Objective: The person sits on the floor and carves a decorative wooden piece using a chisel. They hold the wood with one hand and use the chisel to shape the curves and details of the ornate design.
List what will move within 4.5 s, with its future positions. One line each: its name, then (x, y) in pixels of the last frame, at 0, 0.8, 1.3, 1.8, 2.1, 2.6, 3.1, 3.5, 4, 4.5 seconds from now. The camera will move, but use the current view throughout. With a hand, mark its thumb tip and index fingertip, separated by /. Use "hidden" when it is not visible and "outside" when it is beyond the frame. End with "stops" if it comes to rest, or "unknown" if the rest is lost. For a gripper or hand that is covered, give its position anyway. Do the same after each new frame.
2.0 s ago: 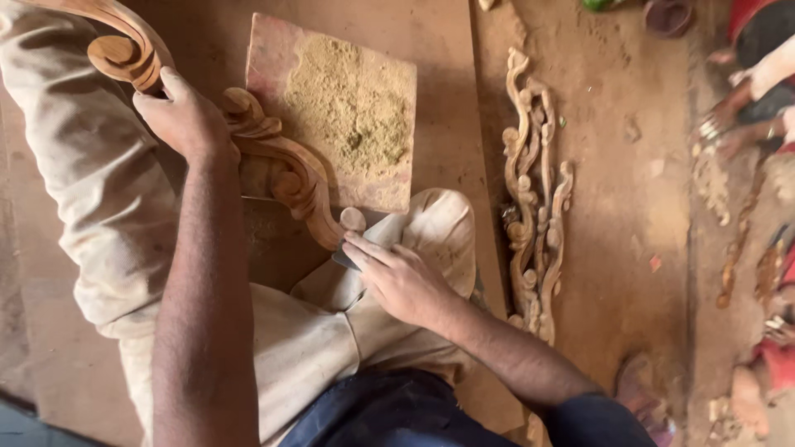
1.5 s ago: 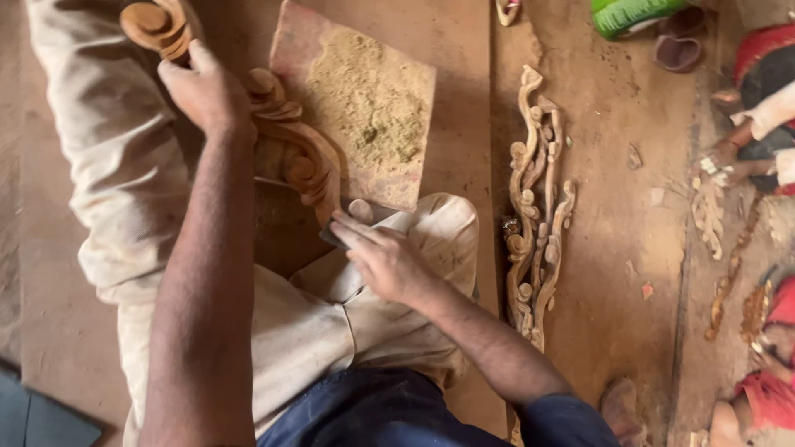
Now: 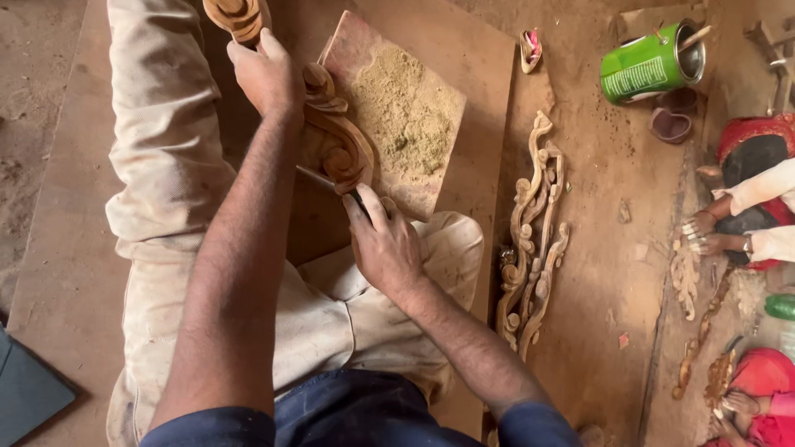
long carved wooden scroll piece: (246, 25) (248, 32) (237, 32) (244, 33) (243, 18) (253, 14) (253, 19) (260, 18) (249, 28) (256, 35)
small folded dark sandpaper: (356, 201) (388, 234) (415, 241) (388, 259) (371, 213) (358, 209) (356, 195) (359, 197) (350, 195) (356, 197)
right hand: (370, 241)/(358, 210) (382, 250)/(360, 225) (401, 263)/(406, 231) (375, 273)/(391, 234) (361, 247)/(371, 211) (348, 246)/(342, 207) (364, 232)/(352, 201) (359, 227)/(351, 208) (353, 208)/(350, 195) (356, 213)/(350, 198)

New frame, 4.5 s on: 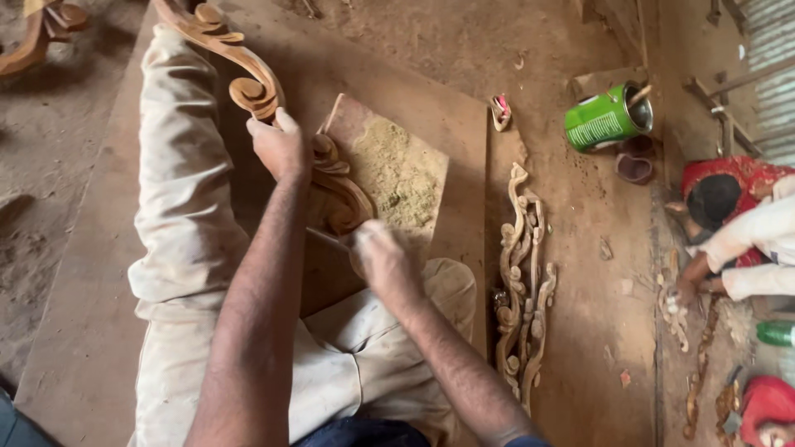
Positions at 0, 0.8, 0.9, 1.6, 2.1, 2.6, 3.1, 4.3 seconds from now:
long carved wooden scroll piece: (265, 103) (271, 100) (275, 103) (283, 102) (285, 107) (283, 101) (280, 107) (278, 114)
small folded dark sandpaper: (360, 238) (374, 219) (357, 235) (334, 254) (375, 232) (333, 235) (335, 216) (373, 247)
left hand: (281, 105)/(264, 110) (285, 110)/(267, 114) (284, 111)/(269, 119) (296, 115)/(281, 120) (297, 118)/(285, 121) (293, 122)/(280, 123) (292, 119)/(282, 119) (288, 115)/(278, 111)
right hand: (361, 253)/(355, 239) (368, 230)/(359, 226) (360, 236)/(353, 236) (338, 264)/(342, 252) (362, 238)/(374, 231) (333, 244)/(346, 236) (326, 222)/(342, 220) (351, 222)/(357, 229)

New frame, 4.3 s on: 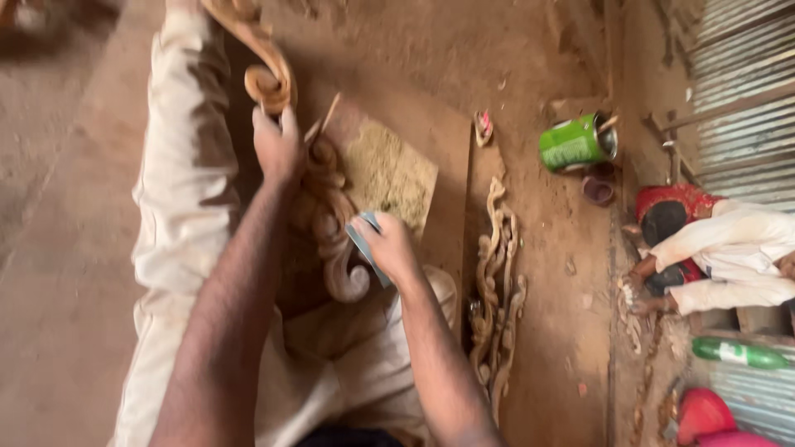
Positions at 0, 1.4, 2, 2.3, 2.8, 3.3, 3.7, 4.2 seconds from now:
long carved wooden scroll piece: (277, 94) (279, 81) (275, 79) (277, 85) (274, 87) (269, 85) (274, 76) (292, 90)
small folded dark sandpaper: (368, 241) (346, 192) (350, 194) (367, 238) (334, 204) (340, 227) (330, 208) (327, 225)
left hand: (288, 97)/(276, 91) (287, 101)/(278, 99) (288, 101)/(277, 100) (287, 98)/(278, 94) (283, 100)/(274, 97) (281, 86)/(268, 84) (287, 87)/(278, 89) (295, 99)/(289, 100)
right hand: (347, 214)/(351, 221) (341, 205)/(353, 209) (340, 206)/(350, 210) (347, 219)/(357, 213) (344, 228)/(345, 202) (342, 226)/(336, 200) (342, 228)/(333, 204) (335, 232)/(322, 212)

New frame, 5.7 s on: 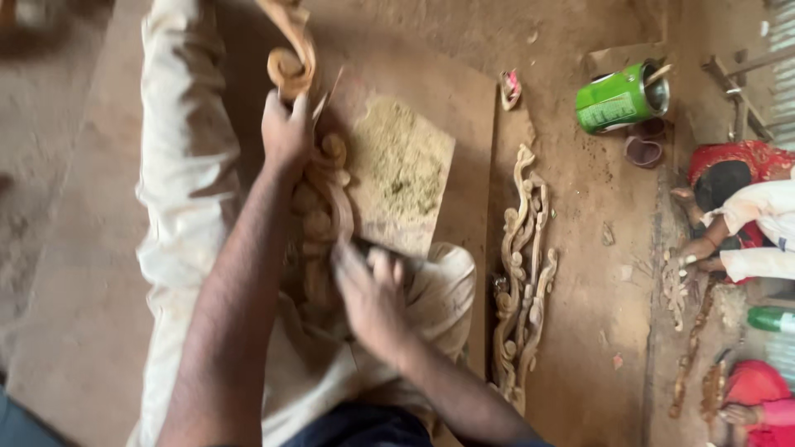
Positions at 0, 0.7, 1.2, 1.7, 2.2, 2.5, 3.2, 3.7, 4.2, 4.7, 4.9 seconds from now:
long carved wooden scroll piece: (296, 77) (296, 89) (295, 82) (310, 91) (311, 93) (310, 107) (330, 118) (335, 134) stops
small folded dark sandpaper: (343, 255) (341, 240) (340, 224) (326, 198) (317, 174) (336, 207) (336, 203) (334, 171) (329, 189) (340, 223) (332, 184)
left hand: (299, 92)/(291, 90) (301, 99)/(292, 99) (302, 102)/(293, 103) (311, 115)/(311, 109) (318, 120)/(319, 115) (315, 117)/(294, 92) (329, 107)/(307, 80) (332, 126)/(306, 102) (334, 119)/(309, 93) (333, 115)/(305, 88) (331, 118)/(306, 95)
right hand: (353, 264)/(336, 234) (355, 250)/(330, 239) (352, 244)/(335, 222) (340, 219)/(314, 196) (338, 202)/(314, 178) (350, 225)/(324, 198) (349, 229)/(330, 201) (348, 210)/(329, 193) (340, 205)/(325, 188) (352, 231)/(330, 213) (348, 216)/(329, 196)

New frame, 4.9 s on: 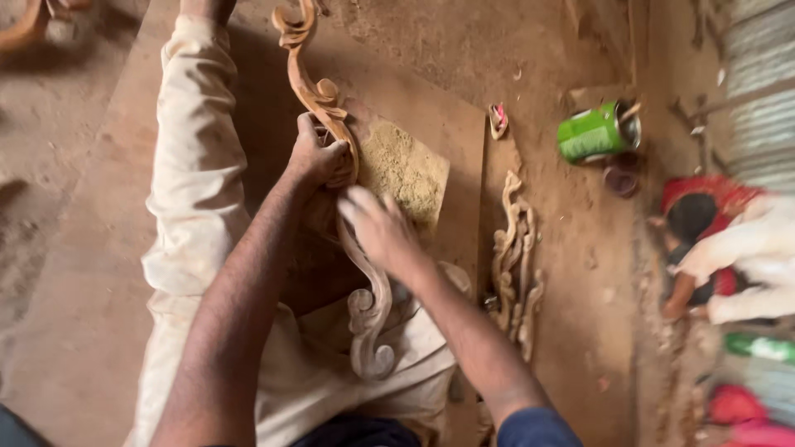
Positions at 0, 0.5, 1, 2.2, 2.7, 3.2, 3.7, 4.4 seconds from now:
small folded dark sandpaper: (347, 202) (365, 250) (353, 234) (358, 252) (391, 256) (364, 233) (368, 234) (360, 261)
right hand: (361, 233)/(343, 214) (368, 266)/(370, 238) (358, 249)/(357, 222) (366, 265)/(356, 246) (394, 261)/(383, 251) (375, 247)/(367, 224) (381, 257)/(374, 229) (382, 277)/(370, 257)

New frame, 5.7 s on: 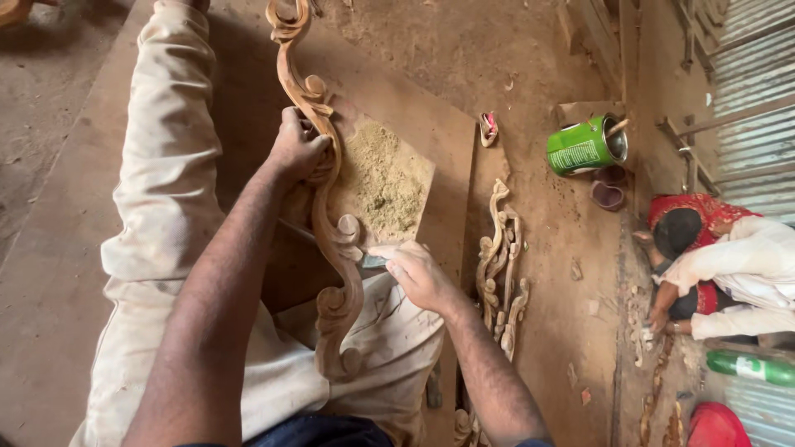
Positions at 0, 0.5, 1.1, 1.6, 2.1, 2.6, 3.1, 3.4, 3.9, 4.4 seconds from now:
long carved wooden scroll piece: (332, 151) (336, 152) (331, 154) (331, 149) (323, 164) (353, 179) (353, 179) (342, 173) (343, 163) (353, 168)
small folded dark sandpaper: (374, 261) (351, 275) (345, 262) (344, 260) (362, 241) (375, 239) (398, 235) (380, 222) (335, 216) (349, 216)
left hand: (329, 135)/(306, 111) (331, 137)/(310, 117) (327, 136)/(306, 112) (328, 136)/(306, 112) (318, 144)/(281, 112) outside/(488, 354) (436, 259)/(407, 202) (313, 163)/(314, 123) (324, 173)/(327, 122) (319, 182)/(329, 142)
right hand: (381, 264)/(362, 251) (359, 287)/(346, 266) (365, 272)/(349, 249) (360, 268)/(343, 245) (371, 254)/(364, 237) (374, 265)/(383, 240) (389, 247)/(402, 225) (366, 230)/(383, 202) (331, 224)/(343, 211) (347, 223)/(358, 213)

